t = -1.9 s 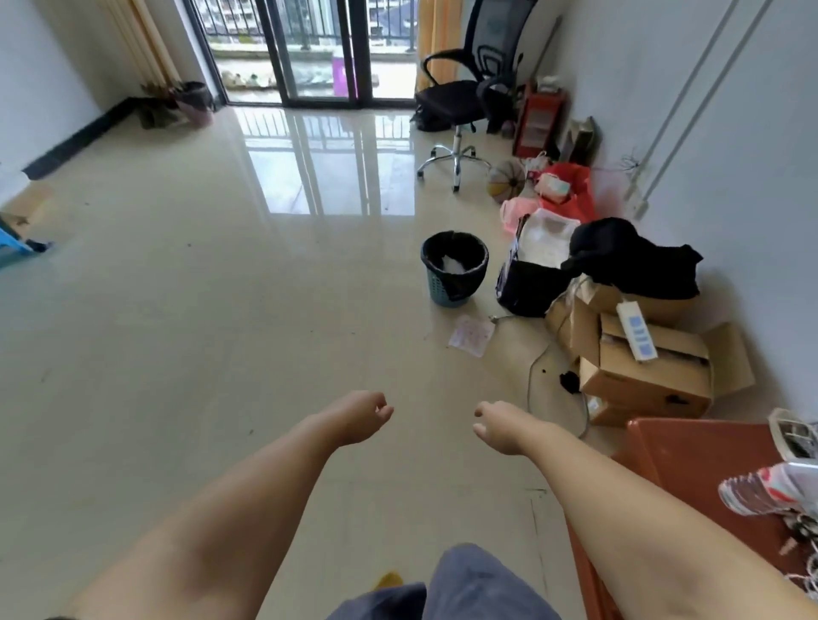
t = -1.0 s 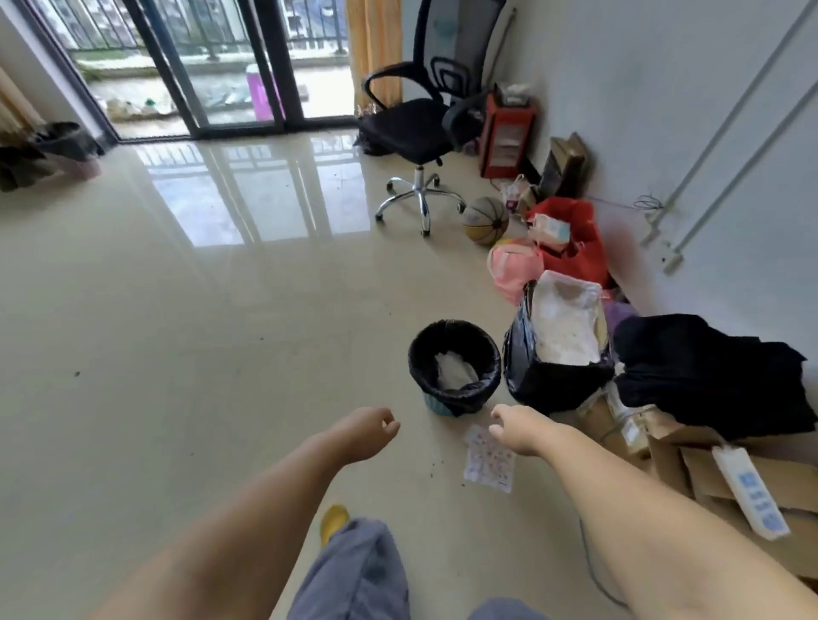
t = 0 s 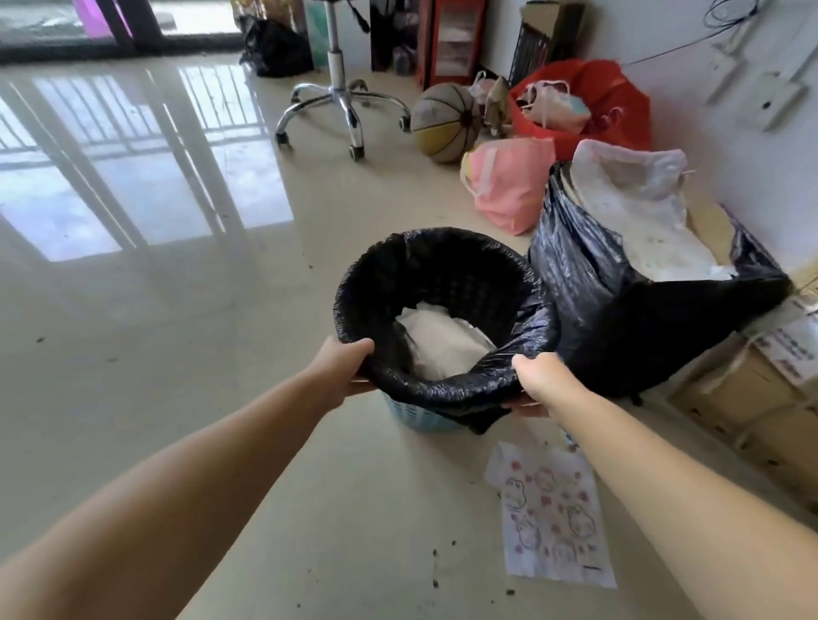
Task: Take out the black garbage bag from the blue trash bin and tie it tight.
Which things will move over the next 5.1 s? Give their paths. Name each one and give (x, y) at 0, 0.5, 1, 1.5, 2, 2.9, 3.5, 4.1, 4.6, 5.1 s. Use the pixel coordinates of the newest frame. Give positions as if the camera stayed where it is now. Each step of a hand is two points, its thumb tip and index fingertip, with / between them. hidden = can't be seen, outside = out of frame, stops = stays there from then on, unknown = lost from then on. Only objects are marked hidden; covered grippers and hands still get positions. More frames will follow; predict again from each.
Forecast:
black garbage bag: (446, 326) (402, 325) (397, 327) (410, 317) (375, 328) (390, 346) (382, 358) (404, 361) (399, 380) (391, 389)
blue plastic mesh trash bin: (441, 371) (378, 372) stops
left hand: (372, 351)/(377, 350) (324, 342)/(335, 363) (296, 345)/(298, 352) (291, 317)/(288, 318) (339, 315)/(357, 309) (335, 301)/(344, 300) (360, 305)/(387, 331) (374, 316)/(397, 306) (445, 289)/(405, 296) (392, 323)/(425, 325)
right hand: (515, 363)/(518, 373) (501, 354)/(482, 383) (466, 377)/(455, 373) (544, 290)/(553, 278) (357, 343)/(358, 322) (439, 317)/(425, 322) (382, 348)/(371, 341) (420, 309)/(409, 308) (415, 361)/(382, 337) (409, 361)/(391, 309)

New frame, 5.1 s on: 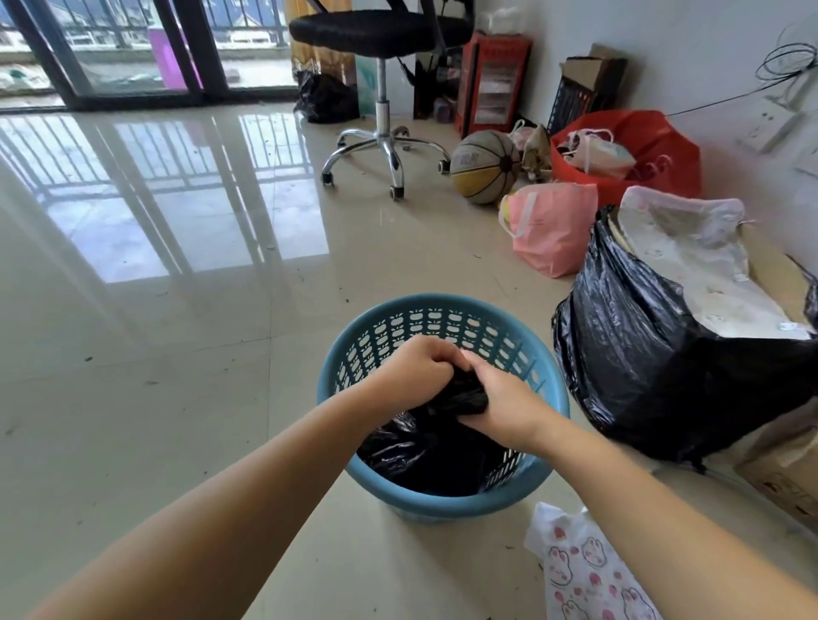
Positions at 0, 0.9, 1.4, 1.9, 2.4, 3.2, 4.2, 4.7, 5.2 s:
black garbage bag: (432, 437) (414, 265) (466, 338) (427, 474) (424, 463) (432, 442) (418, 448) (406, 439) (415, 450)
blue plastic mesh trash bin: (441, 409) (385, 378) (296, 326) (294, 332) (285, 337) stops
left hand: (437, 367)/(471, 370) (317, 385)/(321, 382) (290, 349)/(270, 350) (318, 351)/(307, 373) (415, 381)/(421, 379) (350, 313)/(364, 308) (389, 390)/(391, 405) (424, 292)/(411, 341) (442, 326)/(417, 364)
right hand: (453, 409)/(435, 352) (494, 195)/(477, 162) (508, 267)/(494, 232) (457, 424)/(435, 407) (447, 395)/(442, 380) (459, 388)/(454, 394) (424, 391)/(438, 381) (440, 365)/(399, 342) (428, 391)/(393, 369)

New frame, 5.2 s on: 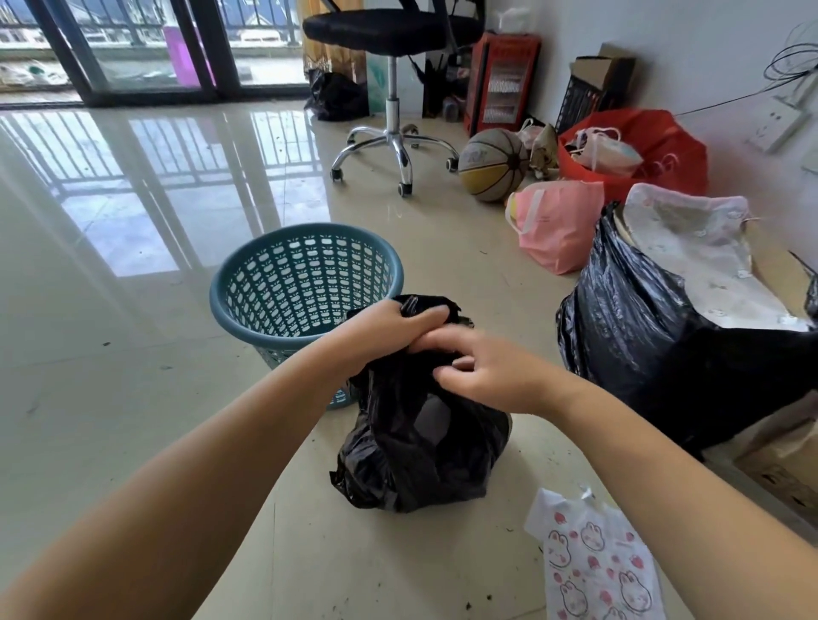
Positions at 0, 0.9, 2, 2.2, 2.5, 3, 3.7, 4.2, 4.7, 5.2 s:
black garbage bag: (422, 424) (409, 406) (404, 469) (422, 438) (443, 439) (453, 443) (446, 456) (439, 458) (430, 473) (436, 477)
left hand: (449, 309)/(425, 345) (404, 266)/(419, 280) (472, 274)/(488, 271) (474, 327)/(442, 279) (459, 361)/(455, 312) (432, 365)/(445, 367) (432, 346)/(434, 337) (351, 394)/(335, 405) (279, 427)/(273, 445) (446, 364)/(456, 362)
right hand: (435, 369)/(403, 348) (427, 323)/(417, 312) (413, 343)/(423, 372) (469, 313)/(452, 334) (505, 296)/(477, 282) (462, 361)/(455, 371) (456, 358)/(433, 352) (545, 381)/(530, 384) (590, 445)/(583, 446) (432, 352)/(420, 362)

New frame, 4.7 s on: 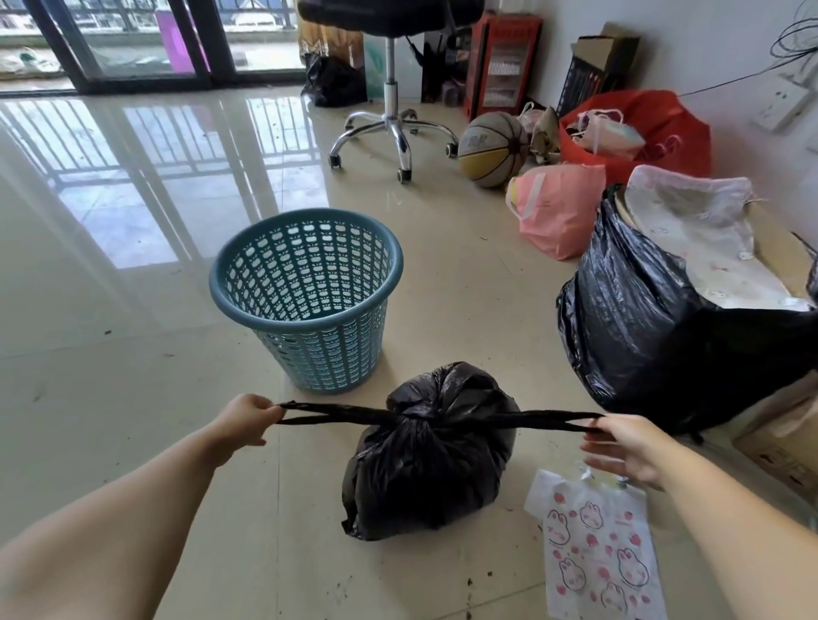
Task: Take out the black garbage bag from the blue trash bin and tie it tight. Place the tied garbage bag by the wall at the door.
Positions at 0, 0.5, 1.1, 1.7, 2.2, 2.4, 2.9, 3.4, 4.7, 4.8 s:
black garbage bag: (431, 454) (437, 456) (454, 464) (459, 454) (700, 131) hidden hidden hidden hidden hidden
left hand: (282, 411)/(276, 428) (446, 345)/(456, 343) (451, 360)/(437, 373) (441, 391)/(420, 409) (555, 1)/(474, 47) unknown
right hand: (589, 426)/(583, 427) (432, 333)/(420, 344) (462, 356)/(483, 371) (467, 389)/(478, 397) (651, 14)/(675, 82) unknown

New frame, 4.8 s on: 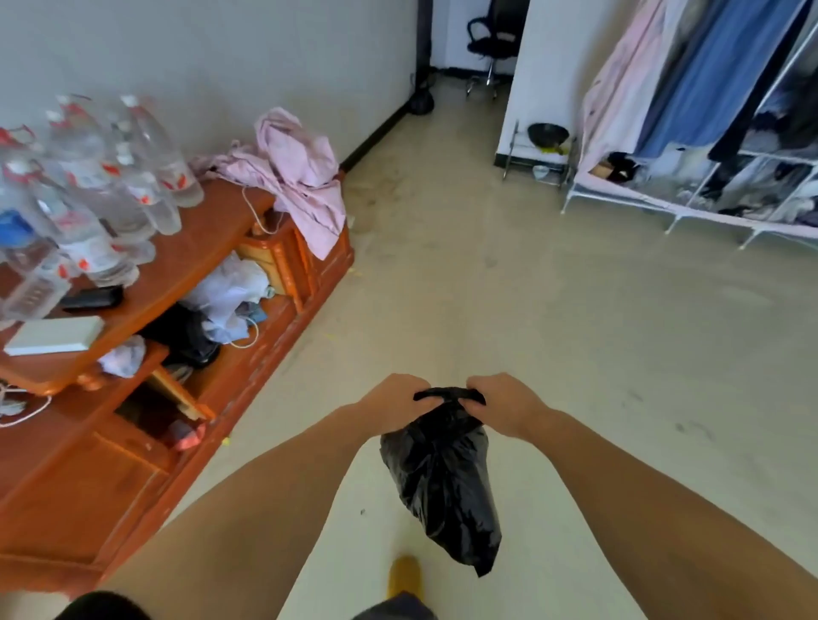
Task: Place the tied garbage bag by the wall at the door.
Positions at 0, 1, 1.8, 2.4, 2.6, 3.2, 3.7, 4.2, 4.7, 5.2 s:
black garbage bag: (442, 479) (488, 262) (477, 170) (476, 129) (466, 112) (466, 87) (451, 73) (438, 64) (432, 65) (413, 104)
left hand: (438, 393)/(417, 407) (490, 176)/(480, 176) (484, 99)/(477, 100) (479, 67)/(473, 66) (473, 52)/(468, 51) (466, 32)/(463, 30) (451, 24)/(447, 25) (437, 16)/(434, 20) (423, 20)/(422, 25) (398, 55)/(398, 54)
right hand: (463, 396)/(477, 405) (504, 176)/(512, 179) (494, 97)/(499, 100) (486, 64)/(490, 68) (480, 50)/(484, 52) (472, 31)/(475, 32) (456, 23)/(459, 23) (442, 15)/(446, 16) (427, 19)/(429, 23) (410, 68)/(413, 67)

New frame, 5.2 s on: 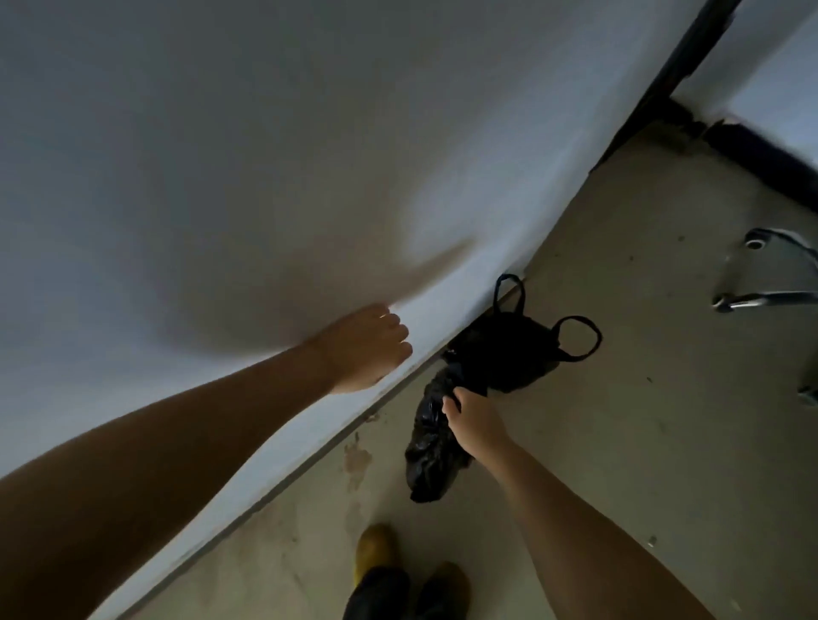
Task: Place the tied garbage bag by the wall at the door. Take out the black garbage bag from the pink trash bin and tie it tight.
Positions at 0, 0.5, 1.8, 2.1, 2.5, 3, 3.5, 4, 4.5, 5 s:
black garbage bag: (436, 438) (420, 423) (424, 426) (424, 426) (424, 426) hidden hidden hidden hidden hidden
left hand: (373, 358)/(372, 354) (372, 353)/(369, 360) (147, 490)/(180, 428) outside unknown
right hand: (447, 395)/(452, 413) (443, 423)/(448, 426) (438, 395)/(444, 374) outside/(330, 563) unknown

